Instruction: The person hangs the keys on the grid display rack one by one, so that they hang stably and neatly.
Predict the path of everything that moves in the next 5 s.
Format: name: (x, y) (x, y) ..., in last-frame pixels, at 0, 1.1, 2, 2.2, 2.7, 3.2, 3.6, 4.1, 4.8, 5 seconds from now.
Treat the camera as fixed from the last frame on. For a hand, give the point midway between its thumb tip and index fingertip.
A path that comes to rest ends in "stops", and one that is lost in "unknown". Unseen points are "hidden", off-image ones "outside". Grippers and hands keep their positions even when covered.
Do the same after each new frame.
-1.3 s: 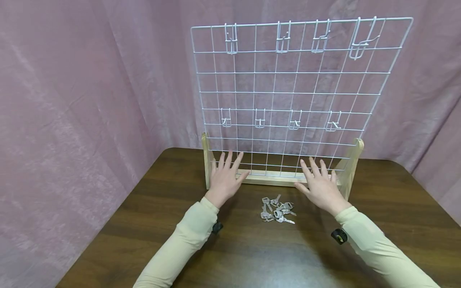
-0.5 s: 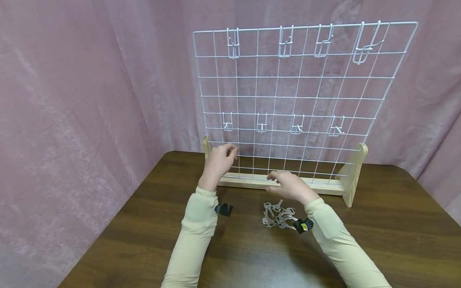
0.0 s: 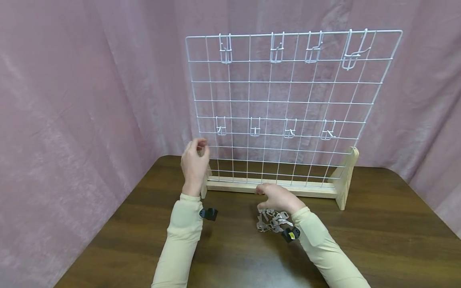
silver key with ring: hidden hidden (271, 213) (274, 212) (278, 202) (279, 184) (279, 183) (278, 182) (264, 168) (259, 157)
right hand: (255, 201) (264, 211) (271, 210) (270, 207) (277, 193) (276, 178) (277, 174) (275, 172) (261, 157) (258, 150)

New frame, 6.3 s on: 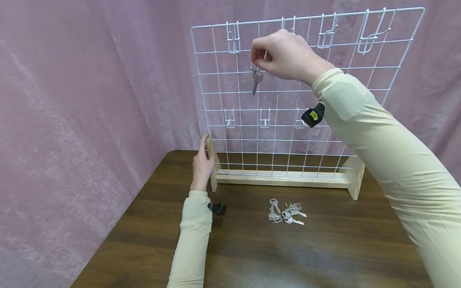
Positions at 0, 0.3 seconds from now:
silver key with ring: (256, 79) (247, 65)
right hand: (255, 64) (245, 43)

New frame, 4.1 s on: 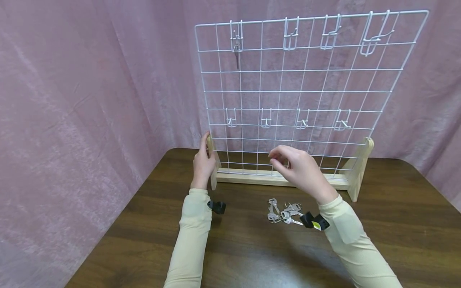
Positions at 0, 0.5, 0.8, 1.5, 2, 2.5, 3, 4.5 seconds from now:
silver key with ring: (274, 205) (274, 205) (274, 205) (274, 205) (275, 206) (274, 207) (279, 208) (285, 169)
right hand: (268, 159) (268, 172) (267, 180) (269, 200) (273, 206) (271, 207) (274, 201) (284, 162)

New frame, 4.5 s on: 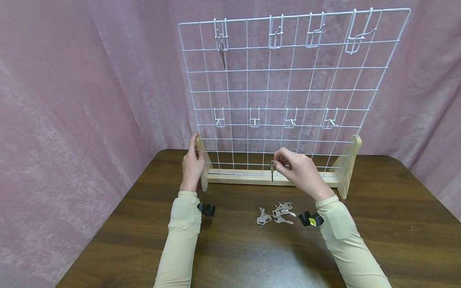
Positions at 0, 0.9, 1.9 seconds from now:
silver key with ring: (272, 170) (278, 170) (271, 151)
right hand: (273, 162) (272, 160) (268, 142)

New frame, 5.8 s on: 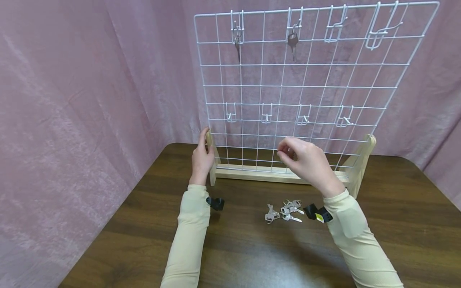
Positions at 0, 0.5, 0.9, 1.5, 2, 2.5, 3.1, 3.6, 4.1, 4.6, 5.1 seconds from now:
silver key with ring: (290, 218) (290, 218) (290, 218) (290, 218) (290, 218) (290, 218) (289, 215) (290, 218) (290, 219) (290, 220) (286, 226)
right hand: (278, 152) (273, 167) (270, 181) (273, 201) (278, 206) (278, 208) (280, 209) (283, 211) (277, 212) stops

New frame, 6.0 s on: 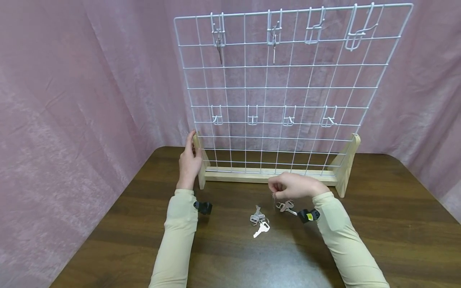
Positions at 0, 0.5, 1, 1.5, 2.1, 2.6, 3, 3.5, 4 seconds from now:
silver key with ring: (274, 201) (272, 188) (273, 182) (275, 177) (275, 174) (282, 166) (286, 161) (298, 147) (319, 101)
right hand: (273, 194) (273, 182) (273, 173) (272, 169) (273, 165) (281, 155) (286, 151) (300, 135) (323, 83)

